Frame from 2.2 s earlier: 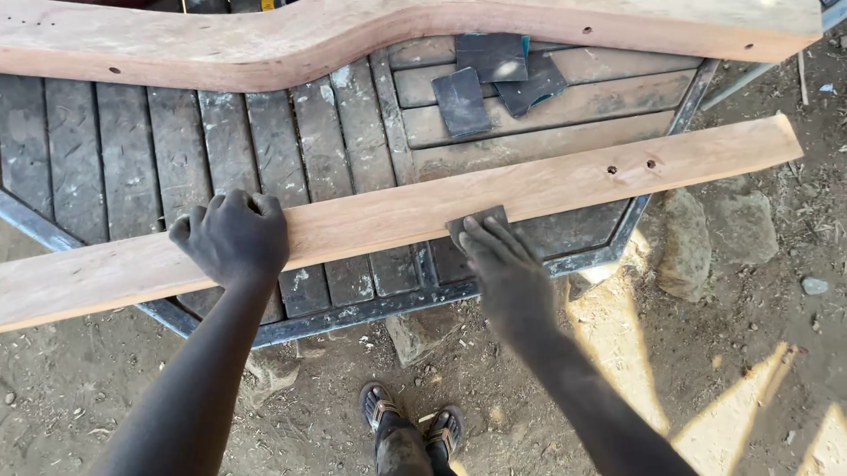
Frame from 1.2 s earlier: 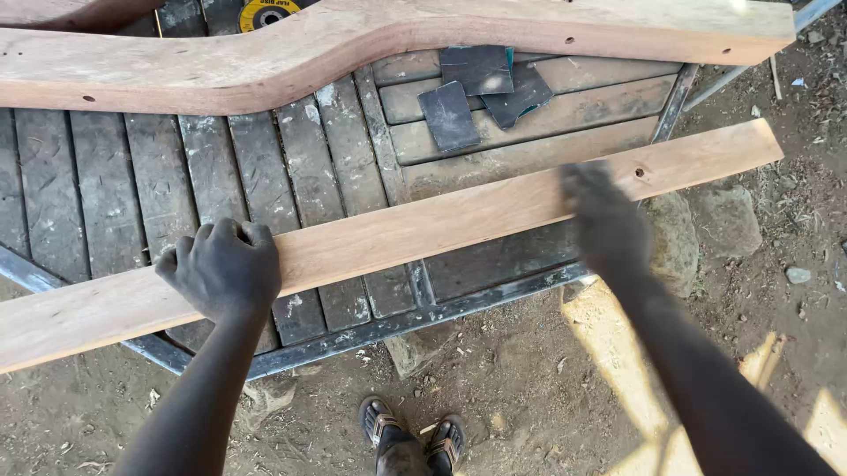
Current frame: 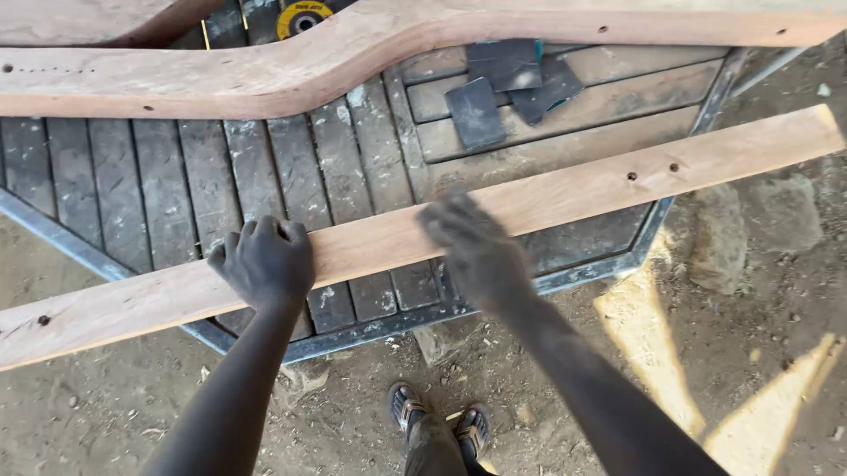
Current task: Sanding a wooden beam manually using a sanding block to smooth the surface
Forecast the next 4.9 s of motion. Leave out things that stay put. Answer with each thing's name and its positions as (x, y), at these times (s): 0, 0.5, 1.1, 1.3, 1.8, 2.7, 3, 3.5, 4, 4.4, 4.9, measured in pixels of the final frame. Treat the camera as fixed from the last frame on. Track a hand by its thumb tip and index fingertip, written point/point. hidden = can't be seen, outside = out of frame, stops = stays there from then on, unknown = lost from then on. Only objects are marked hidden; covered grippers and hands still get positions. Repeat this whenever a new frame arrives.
long straight wooden beam: (218, 284) (221, 281) (207, 270) (176, 287) (236, 283) (385, 236) (375, 239) (374, 234) (355, 247) (347, 240) (349, 240)
dark sandpaper piece: (446, 216) (432, 234) (382, 222) (374, 234) (319, 261) (402, 222) (604, 192) (289, 241) (227, 258) (445, 214) (479, 208)
left hand: (292, 225)/(281, 231) (291, 223)/(282, 229) (307, 221)/(297, 228) (299, 256)/(287, 239) (166, 338)/(150, 279) (328, 288)/(310, 230) (194, 314)/(172, 258) (186, 325)/(162, 274) (189, 325)/(158, 274) stops
right hand: (449, 250)/(435, 228) (429, 268)/(425, 240) (387, 273)/(375, 244) (372, 262)/(368, 236) (316, 303)/(303, 267) (413, 249)/(397, 234) (552, 207)/(561, 188) (265, 272)/(272, 241) (213, 280)/(221, 256) (436, 221)/(439, 198) (450, 228)/(458, 208)

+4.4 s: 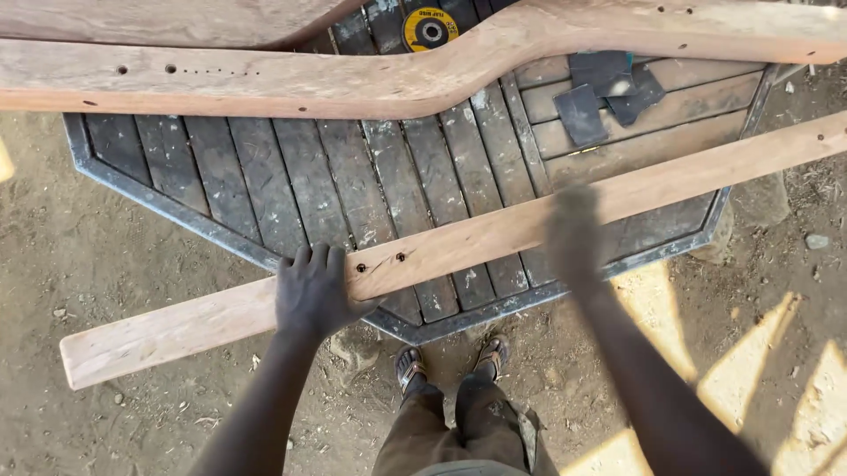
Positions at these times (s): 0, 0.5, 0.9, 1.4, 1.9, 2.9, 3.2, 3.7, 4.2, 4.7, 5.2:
dark sandpaper piece: (573, 202) (607, 197) (574, 198) (552, 203) (542, 214) (599, 210) (462, 264) (470, 268) (537, 244) (528, 250) (500, 252)
right hand: (563, 208)/(568, 189) (580, 214)/(583, 196) (559, 234)/(551, 198) (545, 241)/(531, 212) (543, 251)/(532, 221) (579, 237)/(571, 214) (463, 299)/(448, 267) (460, 286)/(455, 260) (521, 265)/(521, 238) (520, 287)/(512, 253) (515, 296)/(496, 263)

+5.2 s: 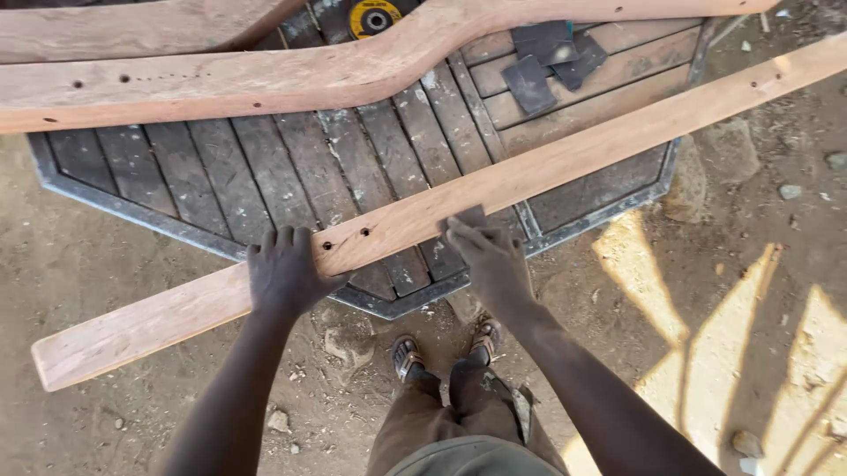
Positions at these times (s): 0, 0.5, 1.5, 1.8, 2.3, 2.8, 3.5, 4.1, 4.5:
long straight wooden beam: (479, 193) (484, 196) (484, 198) (479, 201) (491, 194) (486, 198) (468, 207) (457, 204) (464, 212)
dark sandpaper piece: (463, 222) (524, 203) (565, 167) (618, 143) (626, 136) (495, 207) (258, 306) (252, 288) (354, 252)
left hand: (353, 280)/(314, 243) (358, 281)/(315, 244) (350, 285)/(308, 243) (337, 271)/(309, 246) (436, 243)/(406, 200) (398, 270)/(380, 215) (211, 371)/(176, 323) stops
right hand: (482, 263)/(461, 233) (506, 244)/(499, 210) (563, 198)/(545, 178) (606, 162)/(605, 147) (610, 168)/(598, 152) (496, 231)/(494, 224) (278, 334)/(270, 309) (253, 326)/(239, 303) (335, 267)/(337, 249)

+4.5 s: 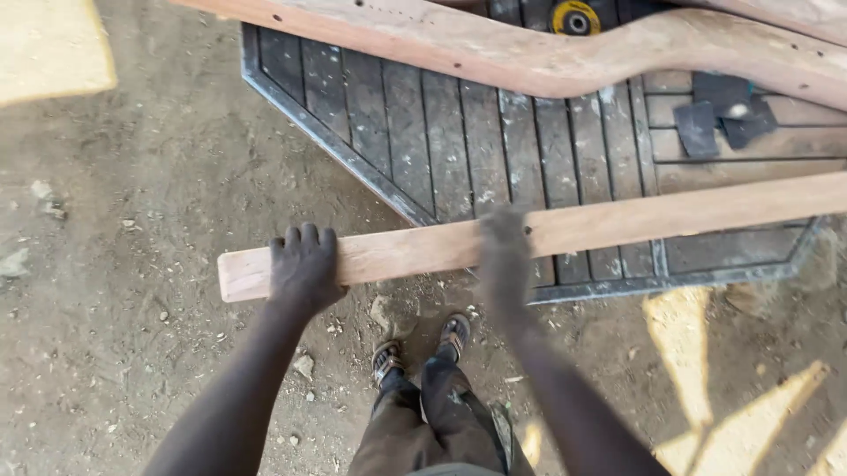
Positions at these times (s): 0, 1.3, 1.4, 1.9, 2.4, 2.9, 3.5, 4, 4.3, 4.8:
long straight wooden beam: (642, 217) (629, 220) (632, 215) (625, 215) (642, 214) (595, 221) (582, 224) (577, 233) stops
dark sandpaper piece: (502, 222) (519, 241) (462, 242) (578, 212) (595, 215) (287, 275) (295, 264) (240, 278) (409, 272) (282, 309)
left hand: (340, 284)/(323, 237) (334, 288)/(318, 241) (334, 289)/(318, 241) (335, 294)/(317, 248) (282, 270)/(251, 252) (222, 249)/(250, 263) (227, 250)/(255, 264) (162, 261)/(236, 253) (153, 268)/(225, 258) (186, 257)/(238, 265)
right hand: (480, 230)/(484, 214) (498, 264)/(502, 249) (453, 278)/(455, 256) (584, 226)/(567, 213) (568, 236)/(570, 219) (283, 299)/(272, 280) (303, 294)/(289, 271) (239, 312)/(240, 284) (395, 288)/(395, 259) (264, 338)/(255, 324)

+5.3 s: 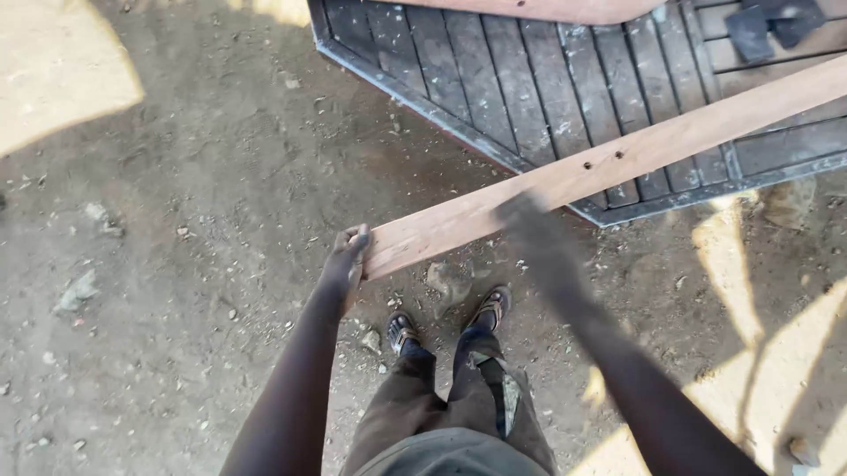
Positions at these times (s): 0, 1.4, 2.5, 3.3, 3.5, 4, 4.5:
long straight wooden beam: (717, 122) (709, 126) (715, 117) (708, 121) (697, 112) stops
dark sandpaper piece: (519, 212) (433, 254) (589, 118) (578, 92) (555, 88) (514, 86) (535, 81)
left hand: (369, 228)/(366, 233) (362, 234)/(360, 240) (342, 75)/(330, 89) (338, 50)/(334, 64) stops
right hand: (453, 278)/(443, 253) (445, 274)/(438, 249) (581, 156)/(569, 125) (571, 136)/(555, 99) (552, 128)/(538, 94) (529, 121)/(501, 96) (552, 114)/(528, 97)

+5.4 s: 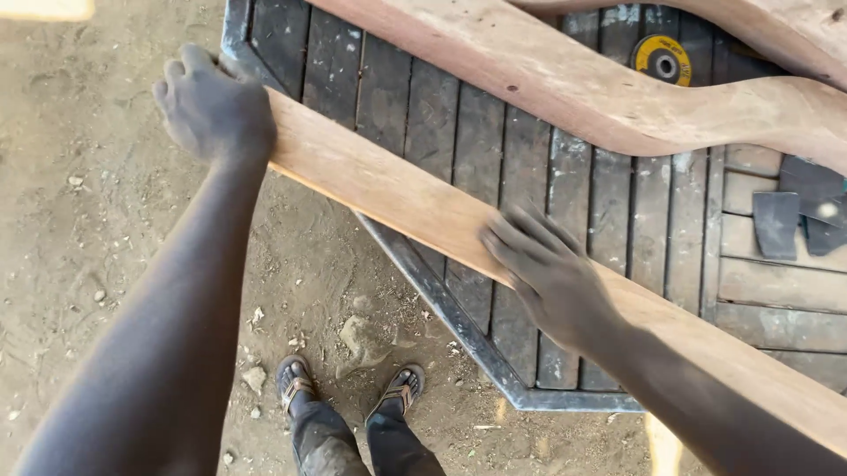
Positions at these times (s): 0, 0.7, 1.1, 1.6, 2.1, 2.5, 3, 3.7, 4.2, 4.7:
long straight wooden beam: (701, 350) (704, 362) (705, 341) (632, 317) (578, 302) (570, 294) (401, 253) (398, 256) (599, 300) (622, 306)
dark sandpaper piece: (511, 234) (529, 248) (587, 311) (304, 229) (255, 218) (221, 198) (182, 140) (183, 133) (229, 174) (206, 143)
left hand: (219, 61)/(221, 73) (222, 61)/(221, 73) (189, 96)/(197, 120) (167, 149)/(214, 144) (166, 160)/(215, 146) (167, 157)/(224, 145) (166, 161)/(232, 146) (162, 156)/(223, 143) stops
right hand: (504, 272)/(483, 233) (515, 280)/(504, 245) (565, 353)/(558, 316) (315, 282)/(291, 256) (263, 266)/(235, 239) (230, 246)/(194, 215) (202, 203)/(168, 166) (197, 207)/(166, 172) (257, 226)/(199, 195) (226, 204)/(191, 173)

